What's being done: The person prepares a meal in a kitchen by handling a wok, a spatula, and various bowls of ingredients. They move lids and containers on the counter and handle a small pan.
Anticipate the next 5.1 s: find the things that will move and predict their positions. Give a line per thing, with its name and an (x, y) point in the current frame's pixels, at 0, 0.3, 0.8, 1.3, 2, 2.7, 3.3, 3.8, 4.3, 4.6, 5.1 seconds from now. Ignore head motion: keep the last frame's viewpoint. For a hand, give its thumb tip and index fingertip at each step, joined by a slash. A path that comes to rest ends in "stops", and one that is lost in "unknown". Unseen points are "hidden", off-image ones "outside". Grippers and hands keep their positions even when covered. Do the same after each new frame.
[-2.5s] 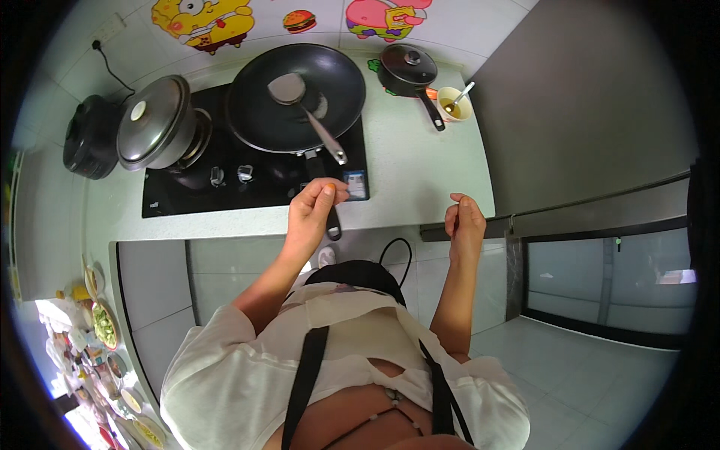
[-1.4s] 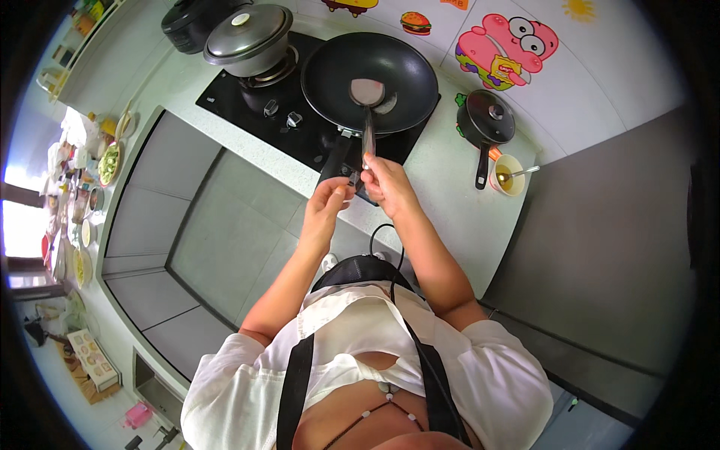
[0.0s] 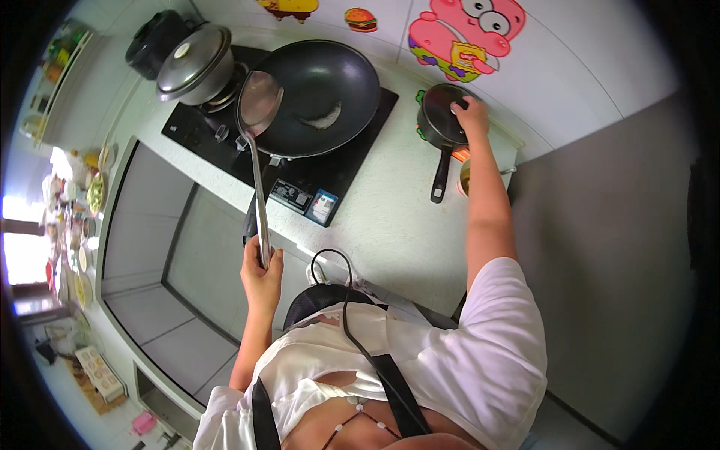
metal spatula: (254, 155) (249, 166) (243, 190) (249, 200) (249, 186) (214, 200) (194, 207) (186, 211) (179, 210) (180, 207) (182, 203)
small black saucepan: (444, 120) (444, 120) (444, 120) (444, 120) (446, 119) (443, 127) (410, 94) (337, 61) (298, 53) (286, 50) (278, 45)
glass lid with black knob: (453, 111) (459, 106) (381, 200) (392, 230) stops
left hand: (278, 252)/(267, 240) (273, 258)/(263, 245) (264, 260)/(262, 250) (262, 268)/(262, 260) (262, 263)/(262, 256) (243, 266)/(242, 259) (228, 263)/(229, 258) (224, 265)/(225, 260) (221, 264)/(223, 259) (223, 261)/(224, 256) (224, 258)/(226, 252)
right hand: (453, 105)/(465, 97) (461, 98)/(471, 95) (394, 192)/(400, 176) (399, 230)/(403, 217) (452, 161)/(436, 162) (452, 171)/(450, 171) (440, 169)/(437, 168) (391, 143)/(393, 142) (365, 133)/(369, 130) (358, 129)/(362, 125) (353, 125)/(357, 119)

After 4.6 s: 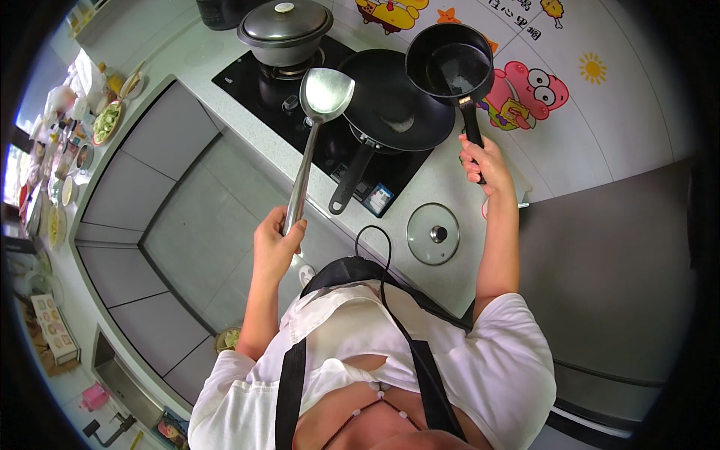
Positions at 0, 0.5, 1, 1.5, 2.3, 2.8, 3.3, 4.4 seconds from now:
metal spatula: (309, 146) (313, 144) (323, 137) (337, 132) (345, 127) (346, 125) (354, 124) (360, 124)
left hand: (302, 223)/(298, 219) (304, 220)/(302, 215) (314, 213)/(310, 208) (330, 205)/(324, 202) (342, 203)/(334, 200) (346, 199)/(338, 197) (349, 197)/(342, 194) (353, 196)/(346, 193)
right hand: (465, 143)/(465, 140) (461, 138)/(460, 134) (459, 138)/(458, 135) (469, 144)/(466, 140) (473, 145)/(471, 141) (472, 144)/(469, 140) (475, 144)/(473, 142) (481, 147)/(479, 144)

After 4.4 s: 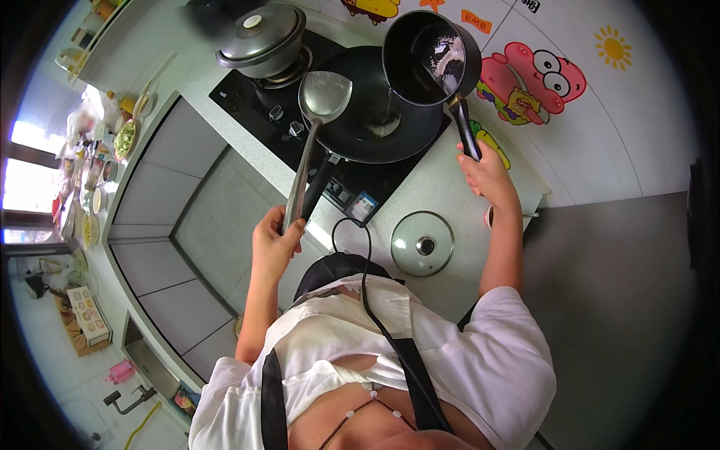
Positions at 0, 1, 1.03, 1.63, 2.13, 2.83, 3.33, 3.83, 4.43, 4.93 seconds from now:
metal spatula: (308, 146) (314, 143) (314, 143) (318, 145) (334, 144) (361, 136) (377, 125) (377, 137) (360, 134) (372, 131)
small black saucepan: (432, 60) (475, 80) (475, 80) (478, 99) (491, 139) (500, 153) (496, 157) stops
glass lid with black knob: (423, 244) (423, 244) (423, 244) (423, 244) (423, 244) (423, 244) (423, 244) (423, 244) (420, 244) (446, 213)
left hand: (300, 222)/(298, 217) (304, 220)/(302, 217) (304, 220)/(302, 217) (307, 220)/(304, 216) (313, 217)/(312, 214) (330, 211)/(329, 209) (346, 196)/(346, 193) (346, 205)/(345, 200) (333, 207)/(333, 202) (344, 201)/(343, 197)
right hand: (461, 158)/(461, 152) (488, 166)/(486, 163) (488, 167)/(486, 163) (482, 174)/(481, 171) (480, 196)/(477, 192) (474, 199)/(475, 198) (467, 207)/(465, 206) (460, 220)/(465, 216) (417, 247)/(423, 238) (439, 214)/(449, 205)

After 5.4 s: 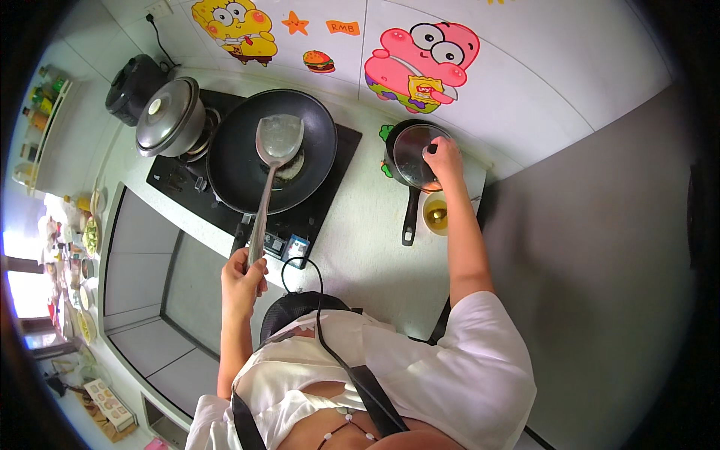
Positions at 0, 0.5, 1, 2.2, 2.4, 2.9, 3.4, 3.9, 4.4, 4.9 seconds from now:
metal spatula: (268, 186) (263, 187) (258, 195) (393, 198) (403, 197) (397, 195) (403, 197) (324, 211) (196, 268) (183, 323)
left hand: (262, 261)/(263, 257) (261, 261)/(262, 256) (260, 258)/(263, 258) (345, 246)/(346, 249) (321, 252)/(326, 254) (232, 248)/(237, 252) (236, 247)/(243, 248) (222, 270)/(228, 268) (209, 304)/(221, 304) (202, 329)/(210, 326)
right hand: (427, 151)/(434, 144) (419, 141)/(426, 135) (420, 165)/(425, 158) (370, 229)/(371, 234) (383, 230)/(382, 233) (401, 226)/(393, 229) (401, 230)/(398, 232) (312, 263)/(315, 254) (241, 293)/(238, 285) (213, 341)/(206, 314)

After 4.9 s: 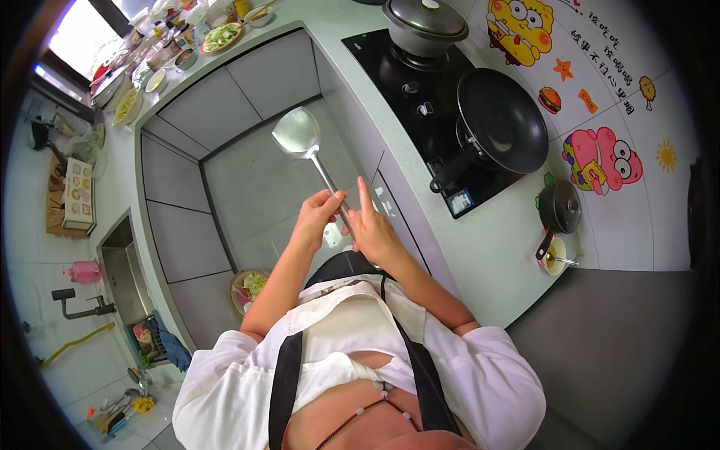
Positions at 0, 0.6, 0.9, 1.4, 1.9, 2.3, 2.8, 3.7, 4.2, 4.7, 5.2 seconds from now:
metal spatula: (322, 171) (295, 195) (292, 203) (298, 202) (320, 183) (328, 180) (350, 174) (334, 171) (327, 170) (331, 168) (344, 162)
black wok: (501, 121) (501, 121) (501, 121) (506, 123) (506, 133) (504, 124) (532, 131) (519, 142) (511, 138) (508, 130) (504, 125)
left hand: (339, 193)/(344, 198) (293, 194)/(303, 197) (292, 199)/(298, 202) (296, 197)/(303, 199) (320, 178)/(329, 178) (328, 175)/(334, 176) (349, 169)/(356, 171) (334, 164)/(340, 168) (329, 163)/(335, 168) (332, 164)/(339, 168) (348, 160)/(354, 164)
right hand: (353, 213)/(364, 182) (450, 200)/(436, 198) (465, 162)/(449, 161) (476, 169)/(476, 181) (503, 217)/(501, 220) (499, 228)/(498, 227) (519, 226)/(516, 226) (513, 242)/(508, 242) (508, 233)/(504, 235) (503, 217)/(500, 217) (491, 210)/(488, 210)

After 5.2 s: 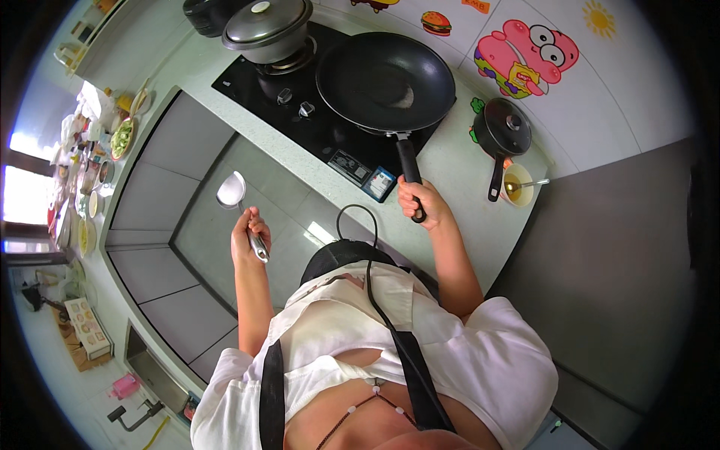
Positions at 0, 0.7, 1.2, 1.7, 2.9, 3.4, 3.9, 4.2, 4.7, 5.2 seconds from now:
metal spatula: (243, 213) (261, 199) (292, 194) (292, 204) (272, 211) (266, 212) (255, 210) (261, 197) (278, 189) (290, 188)
black wok: (386, 83) (386, 82) (386, 82) (386, 82) (386, 82) (385, 82) (391, 86) (424, 84) (478, 87) (499, 89)
glass lid with black knob: (509, 125) (509, 125) (508, 125) (508, 125) (437, 214) stops
left hand: (246, 208)/(253, 209) (269, 198)/(273, 198) (301, 200)/(304, 198) (303, 209)/(305, 206) (280, 218)/(284, 215) (275, 218)/(279, 216) (265, 217)/(268, 213) (271, 206)/(274, 203) (285, 200)/(291, 197) (301, 197)/(303, 194)
right hand: (404, 184)/(404, 183) (448, 180)/(436, 183) (512, 128)/(520, 124) (508, 118)/(517, 115) (441, 215)/(447, 207) (417, 162)/(401, 172) (415, 183)/(418, 187) (445, 184)/(444, 190) (496, 192)/(489, 190) (520, 198)/(516, 194)

